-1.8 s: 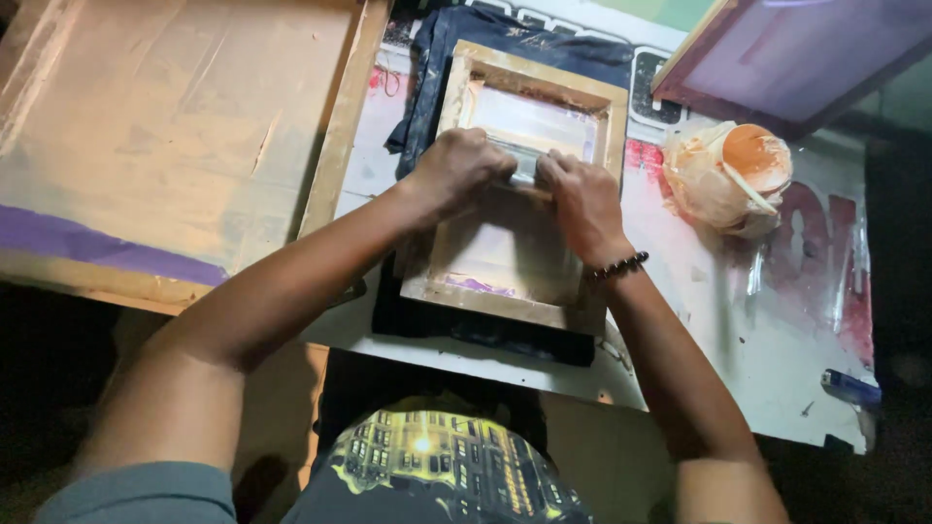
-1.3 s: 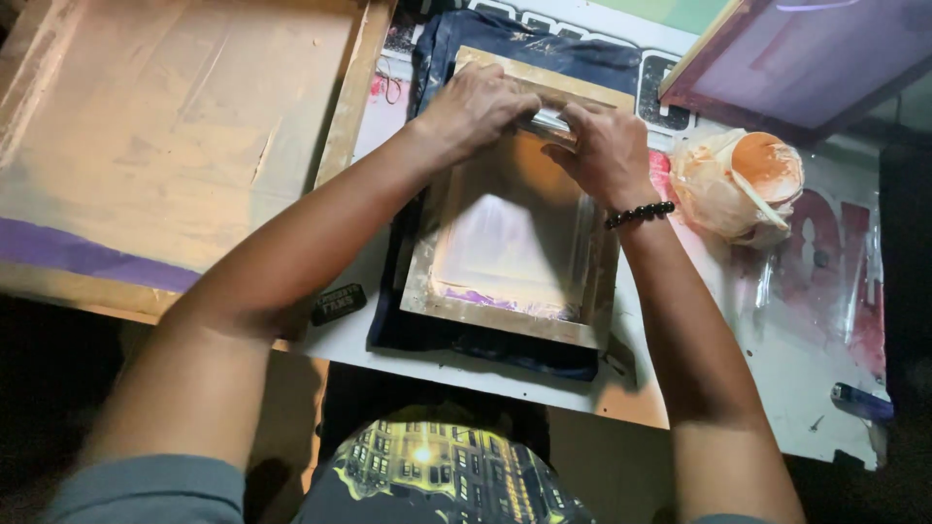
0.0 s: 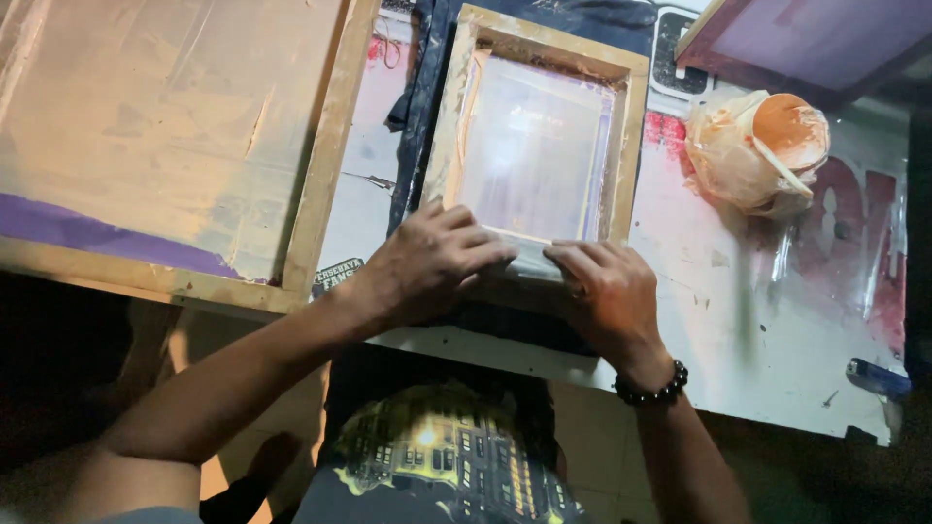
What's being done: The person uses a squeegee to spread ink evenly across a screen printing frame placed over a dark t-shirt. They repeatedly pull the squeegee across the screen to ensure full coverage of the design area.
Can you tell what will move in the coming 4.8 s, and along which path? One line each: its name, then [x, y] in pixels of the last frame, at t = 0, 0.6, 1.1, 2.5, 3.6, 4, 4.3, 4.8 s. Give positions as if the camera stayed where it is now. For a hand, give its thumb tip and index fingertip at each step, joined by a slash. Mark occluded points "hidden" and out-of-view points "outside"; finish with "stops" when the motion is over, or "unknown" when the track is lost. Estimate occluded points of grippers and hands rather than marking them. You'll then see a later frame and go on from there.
metal-handled squeegee: [524, 262] [547, 242] [547, 242] [547, 242] [526, 225] [538, 217] [553, 119] [550, 53]
small wooden screen printing frame: [530, 163] [530, 163] [532, 166] [539, 133] stops
left hand: [490, 270]/[505, 250] [387, 275]/[394, 243] [393, 266]/[394, 260] [422, 223]/[411, 213] [494, 277]/[497, 221] [508, 220]/[502, 211] [513, 117]/[521, 111] [513, 56]/[520, 58]
right hand: [545, 280]/[544, 251] [620, 314]/[620, 292] [620, 313]/[609, 291] [677, 270]/[675, 253] [547, 300]/[544, 223] [561, 250]/[553, 219] [590, 144]/[596, 133] [580, 78]/[575, 77]

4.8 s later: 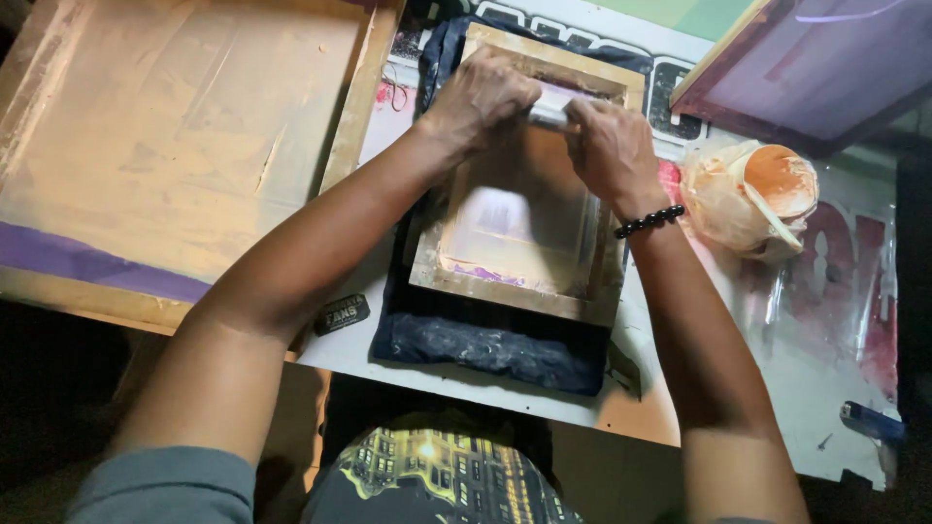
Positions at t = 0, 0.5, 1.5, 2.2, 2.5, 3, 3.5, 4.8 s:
metal-handled squeegee: [550, 114] [554, 96] [561, 140] [554, 101] [537, 166] [532, 259] [524, 257] [507, 316]
left hand: [516, 103]/[522, 105] [532, 77]/[536, 74] [512, 110]/[532, 112] [506, 84]/[572, 73] [483, 147]/[500, 149] [499, 223]/[507, 203] [481, 227]/[487, 209] [480, 313]/[488, 283]
right hand: [579, 126]/[574, 125] [585, 117]/[579, 96] [572, 136]/[577, 131] [546, 116]/[546, 74] [535, 175]/[566, 174] [547, 263]/[577, 241] [557, 257]/[567, 241] [530, 318]/[542, 281]

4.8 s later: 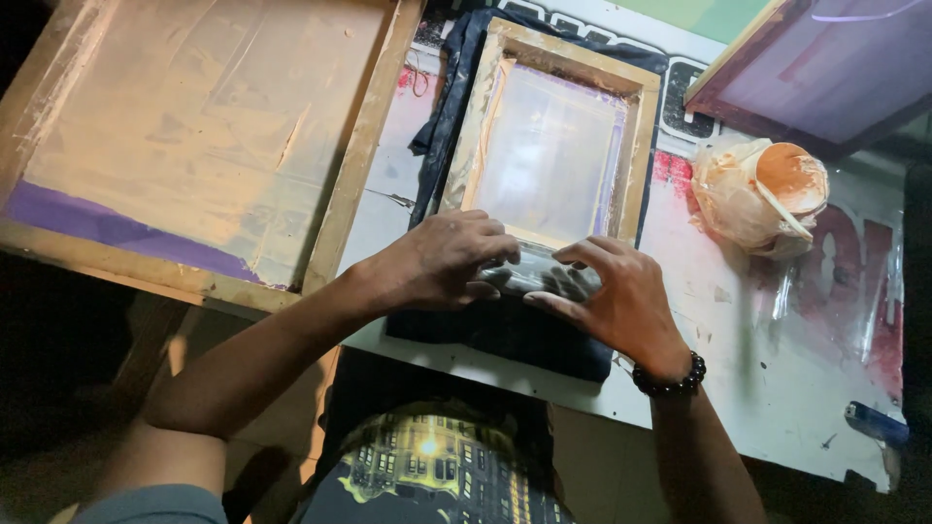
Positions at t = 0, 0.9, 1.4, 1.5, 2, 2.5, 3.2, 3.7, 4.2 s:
metal-handled squeegee: [533, 271] [533, 274] [532, 276] [533, 277] [524, 268] [586, 136] [557, 186] [553, 149] [549, 147]
left hand: [493, 293]/[502, 263] [499, 291]/[504, 263] [498, 292]/[505, 264] [497, 292]/[506, 264] [491, 302]/[502, 249] [513, 206]/[531, 133] [531, 177]/[559, 163] [471, 267]/[473, 238] [445, 284]/[450, 253]
right hand: [544, 298]/[556, 262] [544, 292]/[553, 261] [536, 311]/[552, 267] [538, 316]/[549, 266] [551, 302]/[541, 268] [593, 163]/[610, 150] [583, 201]/[570, 185] [556, 169]/[567, 152] [540, 172]/[549, 142]

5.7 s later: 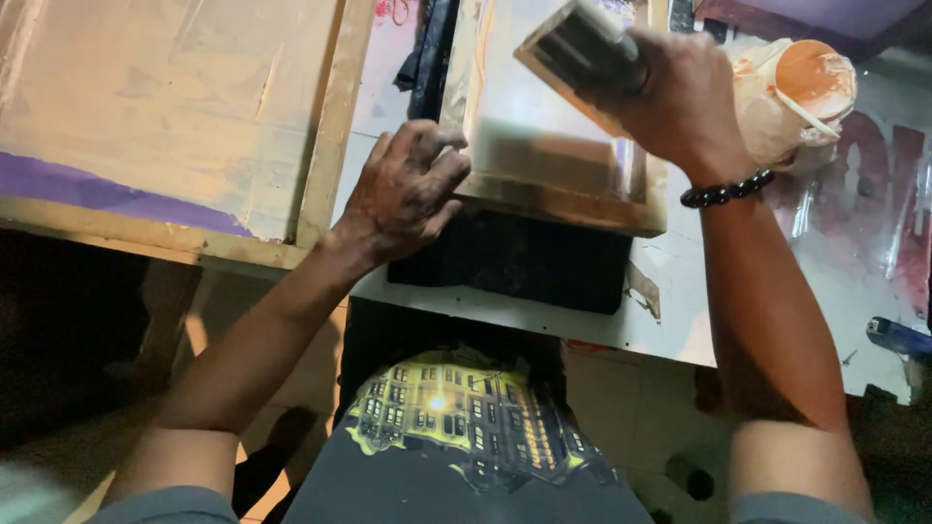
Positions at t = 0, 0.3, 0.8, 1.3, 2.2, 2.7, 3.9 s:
metal-handled squeegee: [600, 61] [654, 28] [625, 6] [556, 46] [540, 103] [560, 30] [547, 150]
small wooden screen printing frame: [556, 90] [573, 63] [545, 88] stops
left hand: [457, 205]/[464, 163] [496, 158]/[475, 115] [455, 208]/[451, 174] [448, 213]/[453, 179] [447, 212]/[454, 175] [449, 215]/[452, 180] [441, 213]/[451, 177]
right hand: [584, 93]/[624, 76] [630, 26]/outside [642, 21]/[672, 5] [570, 52]/[561, 47] [553, 107]/[557, 105] [573, 22]/[574, 38] [550, 163]/[561, 151]

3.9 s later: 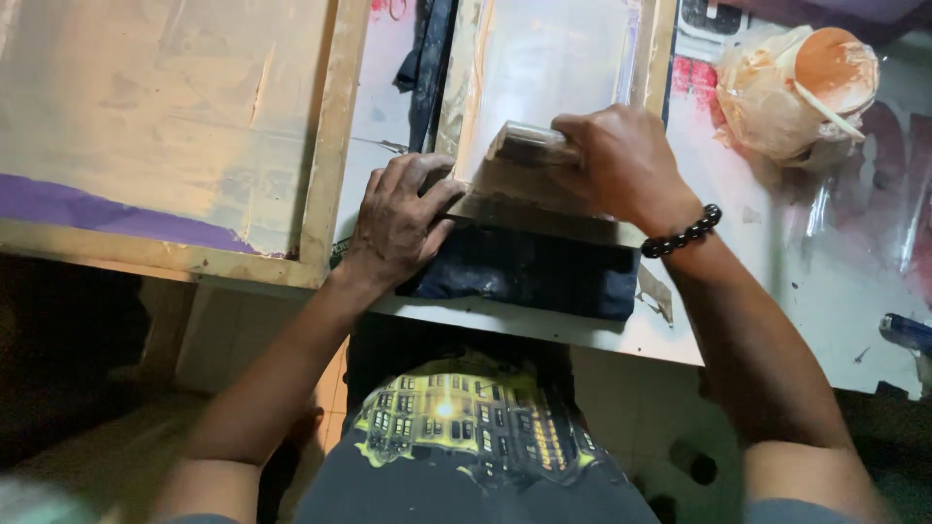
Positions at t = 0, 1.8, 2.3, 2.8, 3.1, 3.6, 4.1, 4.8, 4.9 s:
metal-handled squeegee: [556, 153] [612, 82] [649, 56] [683, 32] [583, 13] [576, 56] [552, 117] [537, 140] [550, 155]
small wooden screen printing frame: [553, 99] [551, 105] [592, 57] [550, 94] stops
left hand: [449, 221]/[459, 186] [454, 224]/[461, 193] [519, 132]/[494, 100] [463, 228]/[458, 205] [452, 173]/[428, 132] [454, 177]/[433, 139] [454, 173]/[433, 148] stops
right hand: [559, 166]/[571, 154] [589, 110]/[605, 64] unknown

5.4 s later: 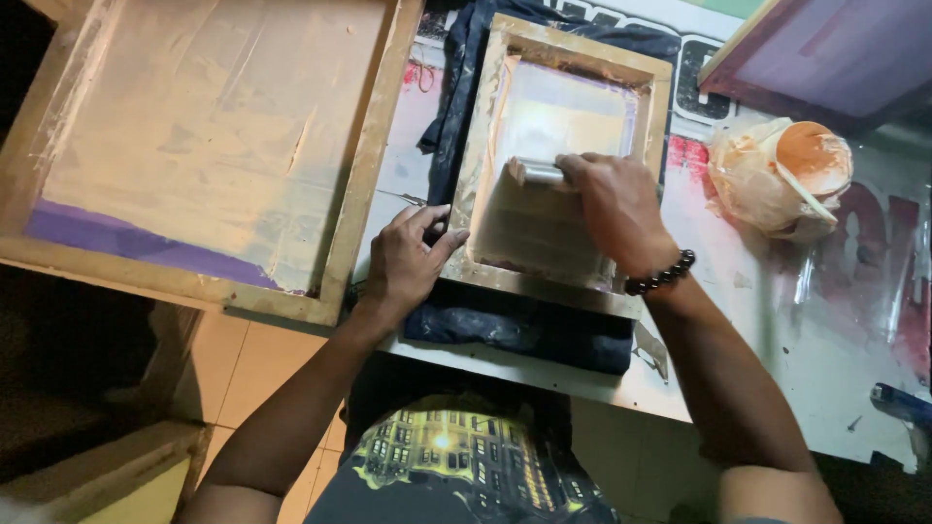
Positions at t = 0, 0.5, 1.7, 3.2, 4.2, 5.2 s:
metal-handled squeegee: [562, 179] [569, 94] [560, 255] stops
left hand: [466, 230]/[449, 209] [466, 234]/[451, 213] [464, 236]/[441, 215] [470, 256]/[453, 229] [473, 85]/[476, 73] outside
right hand: [573, 184]/[566, 176] [541, 105]/[566, 88] [639, 247]/[657, 227] [627, 338]/[679, 258] [689, 125]/[690, 114] [681, 22]/[661, 14]

